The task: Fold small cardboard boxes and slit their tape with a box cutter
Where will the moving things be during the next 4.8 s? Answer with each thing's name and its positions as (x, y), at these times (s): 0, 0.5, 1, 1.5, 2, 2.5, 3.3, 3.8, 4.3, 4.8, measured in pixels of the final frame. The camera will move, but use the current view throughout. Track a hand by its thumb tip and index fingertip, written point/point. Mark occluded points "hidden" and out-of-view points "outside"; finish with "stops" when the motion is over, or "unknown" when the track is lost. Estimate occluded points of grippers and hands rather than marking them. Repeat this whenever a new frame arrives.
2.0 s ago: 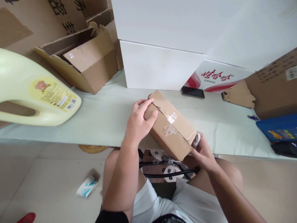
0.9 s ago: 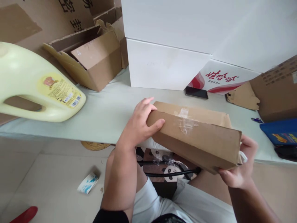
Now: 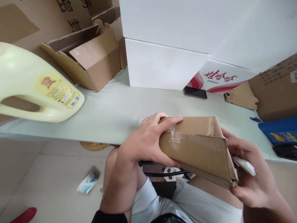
small taped cardboard box: (197, 147) (195, 116) (180, 115) (181, 120) (179, 119) (177, 119) (179, 120) (177, 118) stops
white box cutter: (244, 165) (225, 146) (215, 137) (208, 136) (201, 133) (199, 133) (238, 143) (214, 135) (211, 135) (208, 134)
left hand: (177, 169)/(183, 119) (164, 118)/(167, 104) (155, 109)/(166, 114) (164, 115)/(166, 114) (174, 117)/(174, 108) (173, 118)/(172, 103) (173, 119)/(176, 107) (173, 118)/(179, 114) stops

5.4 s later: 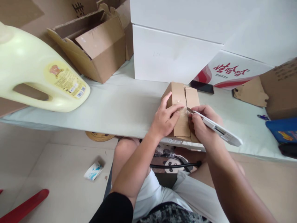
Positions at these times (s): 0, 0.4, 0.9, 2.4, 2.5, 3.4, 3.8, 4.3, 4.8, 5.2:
white box cutter: (216, 128) (218, 129) (224, 131) (239, 133) (228, 131) hidden hidden hidden hidden hidden
left hand: (179, 112)/(184, 107) (179, 111)/(184, 107) (179, 112)/(184, 107) (178, 111)/(185, 107) (179, 111)/(185, 107) (185, 119)/(186, 108) (182, 119)/(185, 108) (181, 115)/(184, 108) stops
right hand: (192, 114)/(191, 112) (193, 116)/(191, 114) (195, 120)/(193, 119) (221, 118)/(224, 115) (213, 117)/(214, 117) (200, 123)/(200, 117) (198, 125)/(194, 121) (196, 126)/(194, 121) (201, 127)/(201, 121) (199, 127)/(200, 121)

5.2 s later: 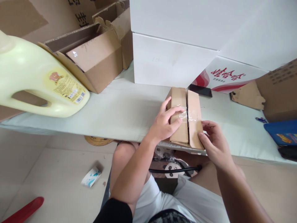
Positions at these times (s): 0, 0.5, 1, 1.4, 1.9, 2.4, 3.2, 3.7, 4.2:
small taped cardboard box: (185, 118) (185, 118) (185, 119) (185, 118) (186, 118) (185, 116) (185, 116) (183, 109) (186, 101)
left hand: (180, 119)/(184, 113) (180, 119)/(184, 113) (181, 119)/(184, 113) (181, 119)/(184, 113) (180, 117)/(186, 113) (180, 117)/(187, 112) (197, 136)/(196, 126) (162, 115)/(156, 110) (147, 109)/(143, 103)
right hand: (198, 131)/(200, 125) (199, 131)/(200, 125) (200, 131)/(200, 126) (200, 131)/(200, 126) (200, 129)/(201, 127) (193, 137)/(202, 118) (204, 138)/(205, 119) (218, 133)/(211, 123) unknown

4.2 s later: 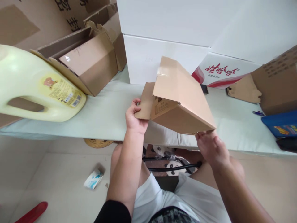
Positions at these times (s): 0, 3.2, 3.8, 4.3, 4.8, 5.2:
small taped cardboard box: (179, 99) (190, 130) (211, 113) outside (294, 80) (261, 89)
left hand: (141, 109)/(138, 103) (160, 112)/(158, 111) (171, 108)/(166, 104) (176, 110)/(177, 112) (176, 109)/(177, 112) (171, 107)/(172, 110)

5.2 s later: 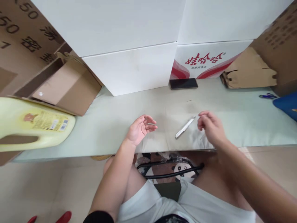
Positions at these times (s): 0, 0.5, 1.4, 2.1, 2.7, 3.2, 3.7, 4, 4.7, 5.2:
small taped cardboard box: (63, 85) (63, 85) (84, 94) (170, 122) (168, 114) (168, 117) (169, 114) (167, 113) (167, 116) (134, 110)
left hand: (146, 117)/(150, 119) (108, 112)/(109, 112) (71, 98)/(67, 97) (168, 146)/(162, 148) (140, 120)/(144, 116) (142, 122)/(139, 117) (155, 132)/(155, 124) (154, 122)/(142, 110) (163, 135)/(151, 113) (119, 126)/(127, 121)
right hand: (199, 115)/(200, 116) (174, 138)/(175, 143) (177, 135)/(177, 140) (205, 112)/(204, 107) (217, 113)/(200, 111) (205, 123)/(191, 128) (204, 128)/(189, 129) (189, 118)/(193, 101) (189, 116)/(185, 110) (195, 118)/(185, 104)

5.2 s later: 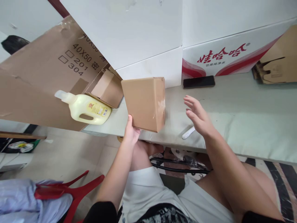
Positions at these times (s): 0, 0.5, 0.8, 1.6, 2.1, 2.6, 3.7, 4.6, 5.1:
white box cutter: (189, 133) (189, 133) (189, 133) (189, 132) (192, 131) (246, 97) (222, 109) (221, 115) (223, 121)
small taped cardboard box: (145, 104) (163, 111) (164, 111) (162, 111) (162, 111) (176, 113) (199, 120) stops
left hand: (131, 113)/(138, 112) (158, 130)/(160, 133) (154, 122)/(154, 116) (158, 131)/(161, 121) (159, 131)/(160, 120) (178, 137)/(174, 124) (202, 150)/(201, 134) stops
right hand: (185, 111)/(182, 100) (176, 119)/(173, 113) (177, 117)/(176, 113) (188, 119)/(190, 118) (191, 126)/(192, 125) (215, 103)/(213, 99) (207, 104)/(203, 100) (207, 110)/(203, 109) (207, 115)/(205, 115)

